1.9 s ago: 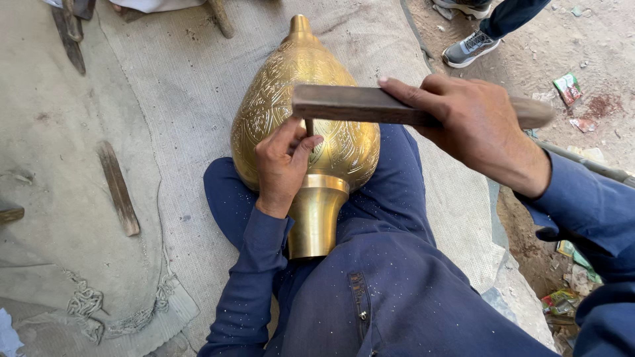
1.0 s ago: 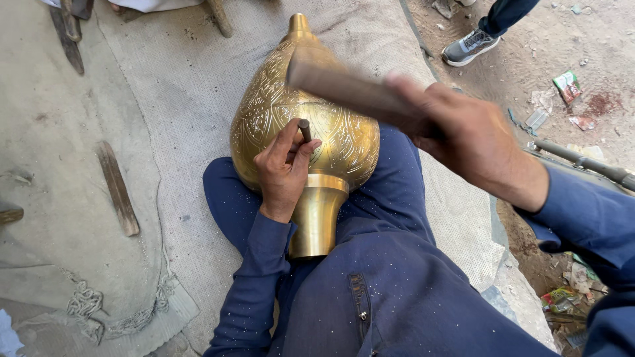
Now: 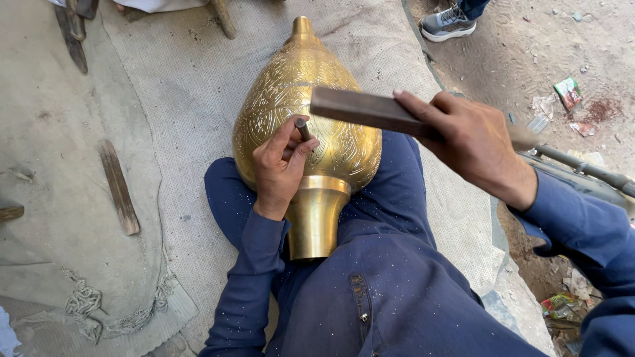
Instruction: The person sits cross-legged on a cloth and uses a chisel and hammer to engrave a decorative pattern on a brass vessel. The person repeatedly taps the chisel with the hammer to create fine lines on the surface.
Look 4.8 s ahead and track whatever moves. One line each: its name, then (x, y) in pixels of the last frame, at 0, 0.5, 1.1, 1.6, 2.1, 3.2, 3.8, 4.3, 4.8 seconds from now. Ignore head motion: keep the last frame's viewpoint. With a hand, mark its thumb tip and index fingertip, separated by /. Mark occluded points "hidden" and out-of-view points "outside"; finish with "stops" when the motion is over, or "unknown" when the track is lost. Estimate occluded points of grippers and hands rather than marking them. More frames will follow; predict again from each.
flat wooden hammer stick: (417, 118) (418, 123) (389, 115) (392, 121) (400, 149) (395, 129) (408, 150) (403, 157) (412, 109)
small metal chisel: (305, 132) (309, 134) (310, 139) (310, 145) (311, 152) hidden (269, 221) (254, 146) (288, 103)
left hand: (317, 142)/(305, 115) (320, 143)/(309, 120) (323, 148)/(309, 124) (322, 152)/(310, 132) (324, 154)/(312, 140) (284, 212)/(298, 211) (274, 220)/(280, 222) (270, 151)/(252, 134) (299, 113)/(285, 80)
right hand: (407, 132)/(394, 91) (404, 141)/(379, 99) (393, 150)/(408, 82) (394, 156)/(415, 90) (404, 174)/(402, 121) (377, 131)/(382, 129) (390, 152)/(393, 152) (389, 180)/(401, 149) (403, 123)/(388, 88)

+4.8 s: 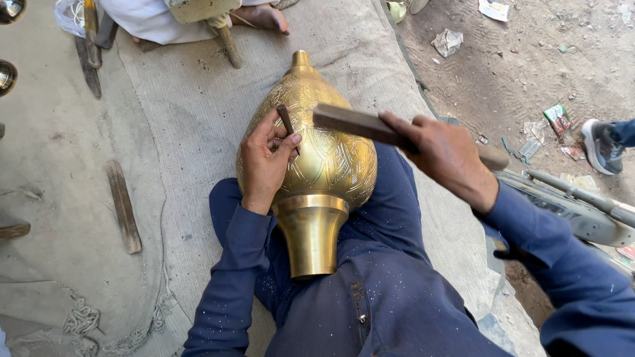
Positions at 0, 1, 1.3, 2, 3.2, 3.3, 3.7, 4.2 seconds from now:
flat wooden hammer stick: (407, 134) (381, 96) (356, 84) (348, 88) (336, 105) (373, 120) (335, 107) (334, 110)
small metal chisel: (289, 127) (293, 129) (294, 129) (296, 134) (298, 143) (299, 145) stops
left hand: (300, 136)/(287, 106) (304, 138)/(289, 110) (306, 139)/(287, 109) (307, 142)/(288, 115) (310, 149)/(286, 126) (311, 149)/(292, 129) (311, 150)/(290, 130) (312, 154)/(292, 138)
right hand: (399, 147)/(384, 114) (367, 121)/(336, 80) (353, 113)/(328, 53) (349, 119)/(324, 58) (343, 141)/(317, 78) (365, 150)/(326, 100) (347, 141)/(320, 75) (351, 147)/(325, 83)

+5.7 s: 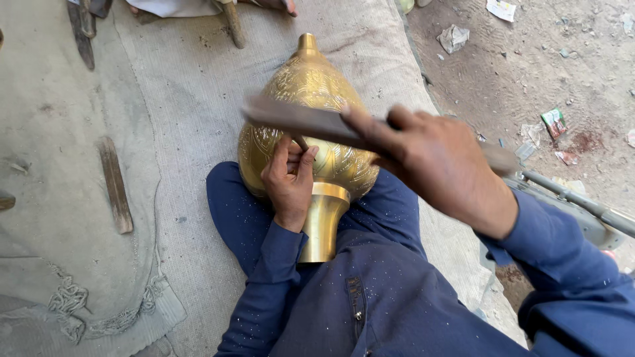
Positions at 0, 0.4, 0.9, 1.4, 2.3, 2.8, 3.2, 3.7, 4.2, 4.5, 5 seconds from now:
flat wooden hammer stick: (377, 135) (391, 160) (399, 148) (413, 120) (423, 129) (431, 127) (422, 137) (431, 138) (434, 141) (412, 155) (412, 158)
small metal chisel: (302, 145) (283, 124) (328, 115) (333, 118) (334, 118) (334, 120) (335, 123) (336, 125) (336, 129) (337, 131) (338, 136)
left hand: (315, 149)/(299, 136) (295, 129)/(282, 111) (333, 127)/(332, 94) (335, 131)/(338, 98) (336, 132)/(340, 99) (337, 134)/(342, 100) (337, 136)/(343, 104) (337, 138)/(344, 105) (336, 143)/(346, 111) (336, 146)/(345, 114) (335, 154)/(345, 121)
right hand: (374, 164)/(351, 115) (384, 187)/(398, 139) (392, 174)/(405, 129) (410, 152)/(412, 102) (413, 156)/(421, 109) (417, 155)/(432, 108) (410, 169)/(420, 121) (413, 168)/(431, 118) (414, 167)/(437, 128) (412, 183)/(420, 140) (401, 187)/(420, 142)

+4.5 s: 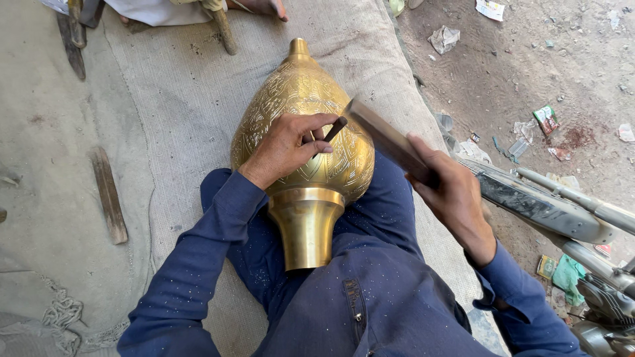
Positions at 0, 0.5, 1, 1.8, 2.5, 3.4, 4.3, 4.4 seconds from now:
flat wooden hammer stick: (407, 157) (406, 160) (414, 166) (394, 177) (409, 113) (416, 136) (409, 146) (424, 139)
small metal chisel: (330, 135) (332, 140) (331, 146) (308, 116) (323, 115) (329, 118) (327, 124) (328, 124)
left hand: (330, 150)/(338, 117) (330, 158)/(339, 124) (328, 162)/(339, 132) (315, 125)/(313, 97) (329, 127)/(326, 92) (330, 131)/(335, 100) (331, 139)/(335, 106) (331, 139)/(335, 105)
right hand: (408, 184)/(413, 142) (397, 189)/(413, 143) (399, 193)/(427, 151) (390, 204)/(402, 160) (402, 147)/(403, 97) (404, 169)/(406, 114) (404, 184)/(413, 129) (405, 172)/(425, 117)

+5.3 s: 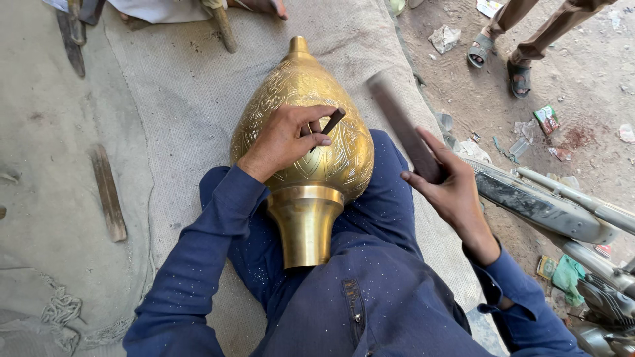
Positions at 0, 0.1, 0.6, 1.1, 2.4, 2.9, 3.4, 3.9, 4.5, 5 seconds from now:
flat wooden hammer stick: (419, 147) (428, 143) (423, 150) (406, 158) (360, 60) (357, 66) (387, 82) (387, 84) (346, 78) (356, 87)
small metal chisel: (328, 127) (328, 128) (328, 130) (327, 137) (291, 109) (291, 110) (293, 118) stops
left hand: (330, 144)/(338, 109) (329, 142)/(338, 109) (328, 145)/(336, 113) (327, 151)/(338, 121) (302, 116)/(285, 89) (303, 117)/(287, 89) (305, 122)/(288, 98) (306, 124)/(288, 97) (305, 125)/(285, 98) (307, 130)/(284, 103)
right hand: (403, 180)/(419, 131) (407, 172)/(424, 144) (403, 178)/(427, 130) (405, 191)/(413, 144) (359, 86)/(338, 25) (354, 99)/(325, 42) (367, 113)/(335, 64) (364, 114)/(336, 65) (348, 110)/(324, 41) (357, 121)/(326, 63)

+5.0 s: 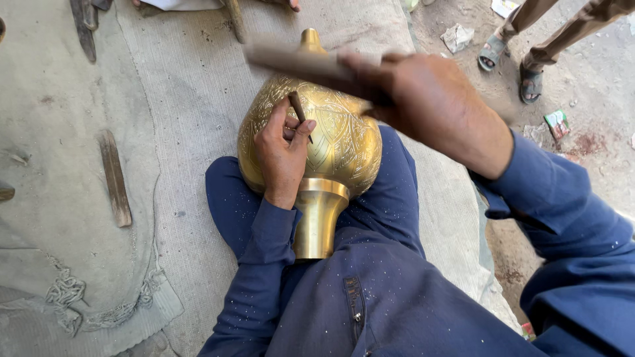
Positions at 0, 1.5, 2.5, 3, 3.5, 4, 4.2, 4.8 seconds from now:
flat wooden hammer stick: (367, 81) (402, 100) (416, 76) (425, 162) (436, 82) (441, 86) (415, 99) (417, 154)
small metal chisel: (301, 116) (296, 108) (318, 104) (342, 116) (324, 103) (321, 103) (325, 106) (338, 120)
left hand: (315, 123)/(293, 96) (307, 113)/(281, 88) (327, 116)/(321, 78) (336, 132)/(355, 104) (327, 118)/(329, 85) (327, 117)/(326, 85) (328, 120)/(329, 85) (335, 134)/(350, 105)
right hand: (366, 115)/(338, 56) (382, 120)/(361, 63) (409, 110)/(410, 48) (403, 179)/(433, 142) (416, 114)/(436, 56) (417, 119)/(440, 70) (408, 134)/(415, 81) (404, 183)/(423, 139)

